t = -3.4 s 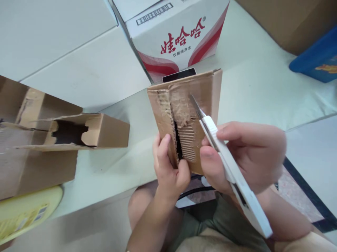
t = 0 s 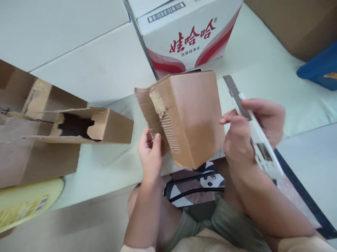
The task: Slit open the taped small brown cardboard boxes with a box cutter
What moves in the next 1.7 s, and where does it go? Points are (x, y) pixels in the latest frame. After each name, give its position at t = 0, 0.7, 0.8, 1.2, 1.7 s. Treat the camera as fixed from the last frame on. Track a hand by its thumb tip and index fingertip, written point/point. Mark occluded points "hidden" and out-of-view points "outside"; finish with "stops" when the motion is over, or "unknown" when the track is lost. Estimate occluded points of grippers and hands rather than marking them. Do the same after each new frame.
small brown cardboard box with torn flap: (187, 118) (180, 104) (179, 102) (178, 106) (173, 108)
white box cutter: (254, 130) (232, 118) (233, 116) (231, 116) (226, 112)
left hand: (160, 131)/(155, 126) (157, 124)/(154, 125) unknown
right hand: (231, 118)/(233, 106) (219, 110)/(221, 112) (218, 110)/(220, 110) (215, 112)/(221, 109) (210, 110)/(218, 107)

